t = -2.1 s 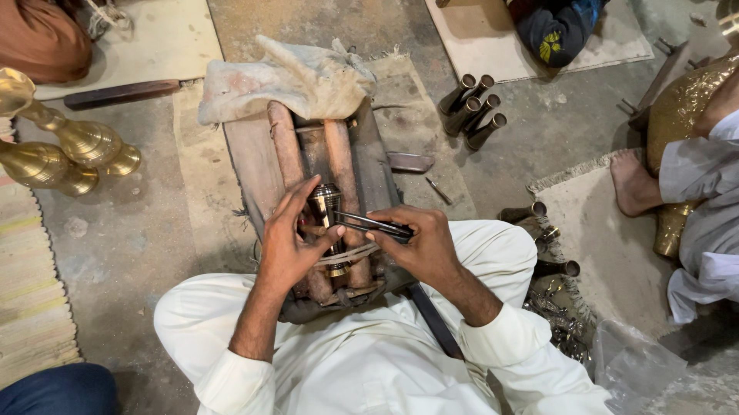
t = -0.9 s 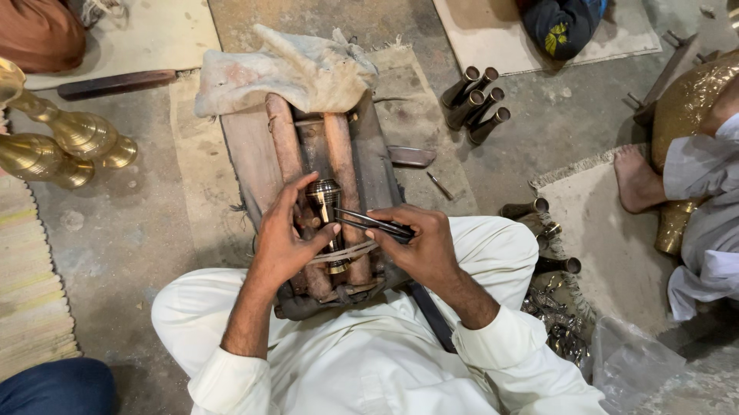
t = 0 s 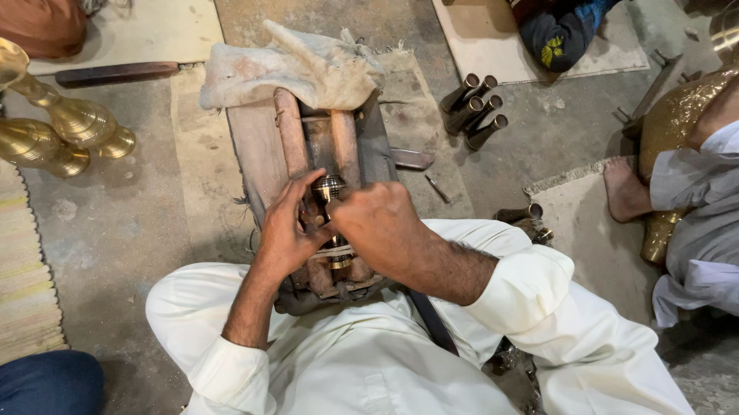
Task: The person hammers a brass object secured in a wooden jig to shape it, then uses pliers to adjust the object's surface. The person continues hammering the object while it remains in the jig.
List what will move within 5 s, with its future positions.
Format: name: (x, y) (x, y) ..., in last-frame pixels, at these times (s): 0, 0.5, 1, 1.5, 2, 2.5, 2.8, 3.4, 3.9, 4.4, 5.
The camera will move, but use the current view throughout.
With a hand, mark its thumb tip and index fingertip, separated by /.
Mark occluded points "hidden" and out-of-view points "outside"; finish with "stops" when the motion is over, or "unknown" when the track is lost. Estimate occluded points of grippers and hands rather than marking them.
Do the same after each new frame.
metal divider tool (pliers-like): (390, 213) (396, 209) (386, 215) (354, 214) (352, 215) (353, 212) (369, 209) (396, 204) (385, 210) (384, 220) (387, 232)
small chisel with brown handle: hidden (327, 212) (332, 219) (295, 211) (297, 210) (298, 211) (295, 210) (297, 203) (301, 203) stops
left hand: (334, 230)/(321, 170) (350, 227)/(328, 169) (355, 230)/(329, 161) (330, 214)/(326, 162) (332, 215)/(327, 165) (333, 216)/(327, 166) (332, 216)/(328, 167) (328, 198)/(322, 172) (330, 206)/(321, 171) (326, 205)/(320, 166) (323, 209)/(322, 172)
right hand: (353, 228)/(351, 223) (388, 211)/(387, 196) (385, 225)/(382, 208) (372, 224)/(363, 215) (373, 222)/(366, 216) (374, 220)/(365, 213) (375, 218)/(356, 207) (394, 207)/(392, 196) (384, 212)/(381, 200) (379, 225)/(379, 208) (377, 241)/(384, 217)

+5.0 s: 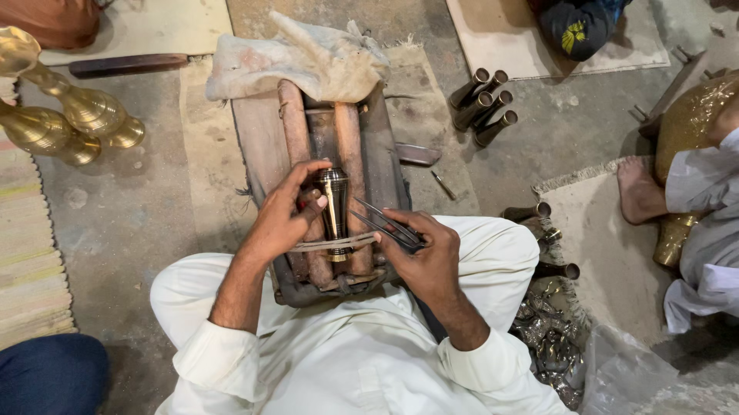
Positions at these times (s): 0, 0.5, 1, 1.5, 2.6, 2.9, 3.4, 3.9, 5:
metal divider tool (pliers-like): (389, 227) (401, 225) (395, 232) (402, 224) (382, 233) (374, 233) (373, 232) (376, 222) hidden
small chisel with brown handle: (305, 201) (304, 201) (314, 206) stops
left hand: (326, 203)/(326, 166) (336, 205)/(324, 167) (339, 196)/(327, 162) (330, 204)/(323, 162) (334, 203)/(319, 167) (331, 209)/(322, 164) (340, 222)/(325, 164) (344, 219)/(326, 163) (328, 223)/(329, 158)
right hand: (379, 236)/(386, 212) (384, 234)/(390, 211) (361, 263)/(391, 231) (394, 231)/(395, 211) (375, 240)/(380, 214) (371, 245)/(375, 218) (369, 242)/(374, 219) (375, 234)/(376, 206) (378, 215)/(365, 198)

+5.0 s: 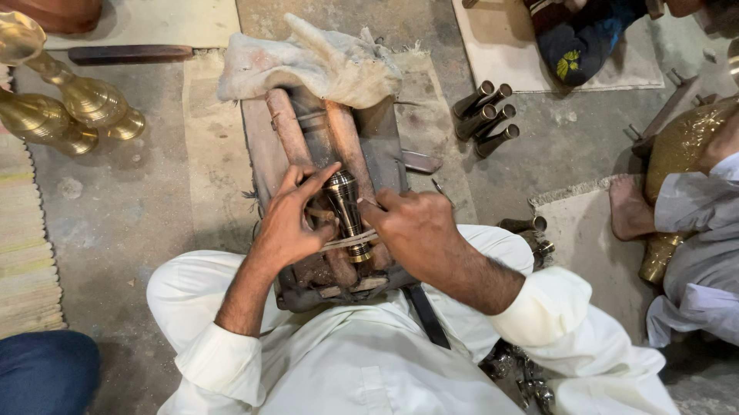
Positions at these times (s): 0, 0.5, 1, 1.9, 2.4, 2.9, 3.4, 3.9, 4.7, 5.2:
left hand: (331, 228)/(336, 163) (332, 231)/(336, 162) (351, 213)/(334, 164) (330, 207)/(335, 162) (320, 211)/(335, 162) (339, 215)/(337, 163) (352, 213)/(337, 163) (352, 214)/(337, 164) (352, 215)/(336, 166) (335, 193)/(336, 165)
right hand: (382, 224)/(370, 205) (383, 242)/(376, 231) (391, 226)/(382, 217) (381, 225)/(373, 216) (346, 222)/(346, 219) (373, 226)/(363, 210) (371, 221)/(375, 204) (371, 220)/(373, 205) (372, 223)/(377, 205) (376, 218)/(373, 210)

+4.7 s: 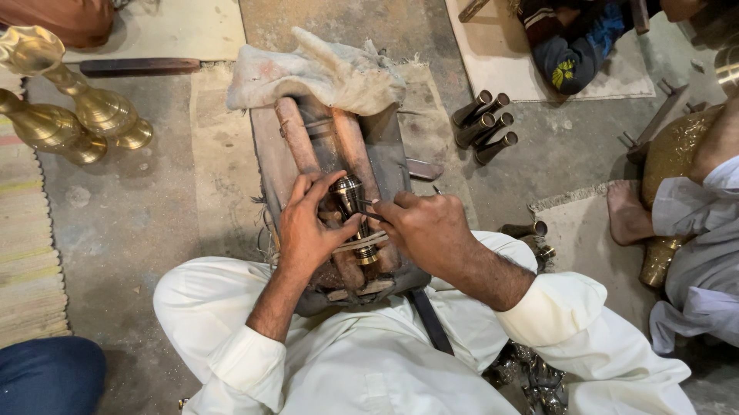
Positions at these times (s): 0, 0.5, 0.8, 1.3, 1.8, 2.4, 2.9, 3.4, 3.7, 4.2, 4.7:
metal divider tool (pliers-like): (374, 212) (375, 211) (375, 210) (380, 216) (352, 217) (367, 214) (379, 212) (376, 204) (389, 196) (411, 185) (380, 182)
small chisel with brown handle: (329, 216) (319, 214) (320, 215) (319, 212) (315, 217) (314, 215) (309, 218) (306, 218) (307, 216) hidden hidden
left hand: (357, 220)/(342, 172) (340, 198)/(341, 171) (343, 197)/(342, 173) (344, 196)/(342, 171) (339, 197)/(338, 173) (343, 197)/(340, 171) (336, 200)/(335, 175) (335, 200)/(333, 177) (336, 197)/(333, 172) (336, 199)/(329, 169) (365, 276)/(302, 219)
right hand: (377, 227)/(381, 210) (381, 222)/(377, 215) (378, 223)/(376, 204) (381, 232)/(396, 216) (350, 255)/(347, 224) (395, 230)/(383, 212) (391, 223)/(373, 209) (389, 210)/(377, 199) (368, 234)/(374, 229) (403, 191)/(408, 176) (389, 200)/(387, 190)

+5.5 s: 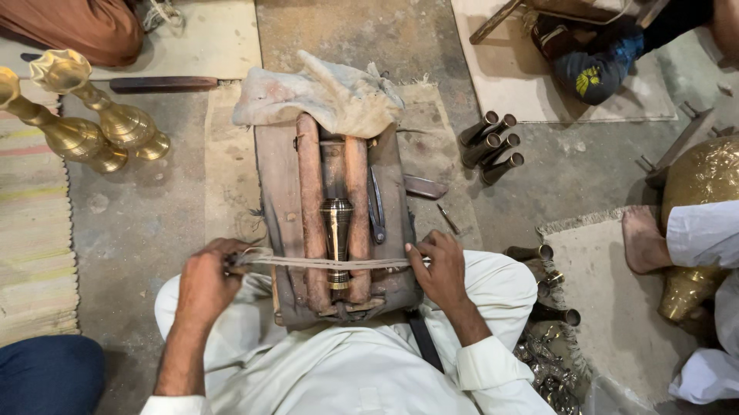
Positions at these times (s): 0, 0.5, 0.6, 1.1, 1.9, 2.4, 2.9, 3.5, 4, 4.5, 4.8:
loop of pale rope: (329, 264) (303, 261) (306, 261) (324, 262) (327, 258) (324, 256) (324, 255) (324, 256) (325, 254) (333, 267) (336, 266)
left hand: (246, 265)/(250, 248) (201, 250)/(199, 234) (228, 258)/(224, 233) (291, 173)/(302, 166) (294, 207)/(305, 206) (296, 206)/(287, 189) (272, 196)/(281, 181) (277, 208)/(269, 191) (278, 256)/(280, 239) (289, 276)/(288, 257) (322, 292)/(319, 265)
right hand: (409, 249)/(416, 252) (359, 271)/(371, 252) (358, 274)/(371, 250) (358, 280)/(375, 248) (358, 280)/(374, 248) (357, 280)/(373, 248) (356, 278)/(373, 247) (358, 281)/(374, 249) (352, 296)/(373, 249) (351, 292)/(365, 252) (350, 260)/(368, 202)

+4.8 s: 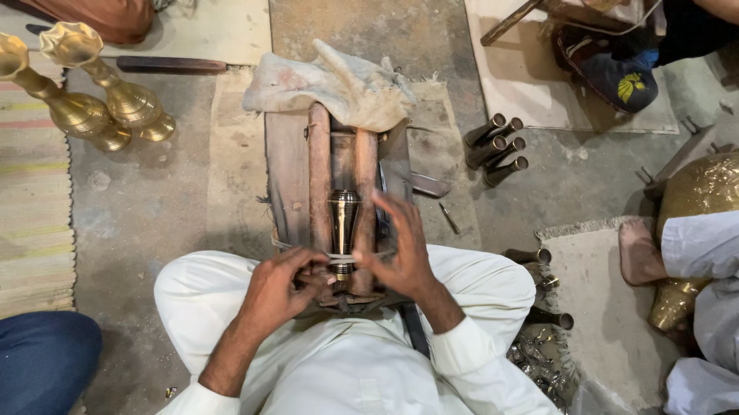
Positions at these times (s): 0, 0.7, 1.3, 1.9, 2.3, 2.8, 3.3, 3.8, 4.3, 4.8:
dark flat wooden mallet stick: (415, 329) (415, 329) (415, 329) (454, 272) (468, 217) (475, 214) (502, 211) (496, 201) (440, 225) (464, 205)
small chisel with brown handle: hidden (283, 273) (249, 221) (382, 186) (389, 192) (392, 195) (386, 186) (373, 172) (328, 202) (341, 214)
loop of pale rope: (341, 258) (344, 260) (357, 258) stops
left hand: (323, 284)/(321, 256) (301, 275)/(294, 260) (260, 231)/(256, 211) (370, 209)/(377, 183) (371, 208)/(381, 187) (371, 210)/(380, 190) (373, 208)/(378, 185) (363, 196)/(365, 171) (340, 215)/(326, 206) (353, 221)/(345, 208)
right hand: (353, 253)/(374, 197) (357, 216)/(351, 188) (409, 288)/(415, 268) (443, 271)/(433, 265) (450, 240)/(464, 219) (469, 233)/(484, 214) (470, 229)/(487, 214) (468, 229)/(492, 213) (422, 243)/(414, 222) (445, 198)/(436, 169)

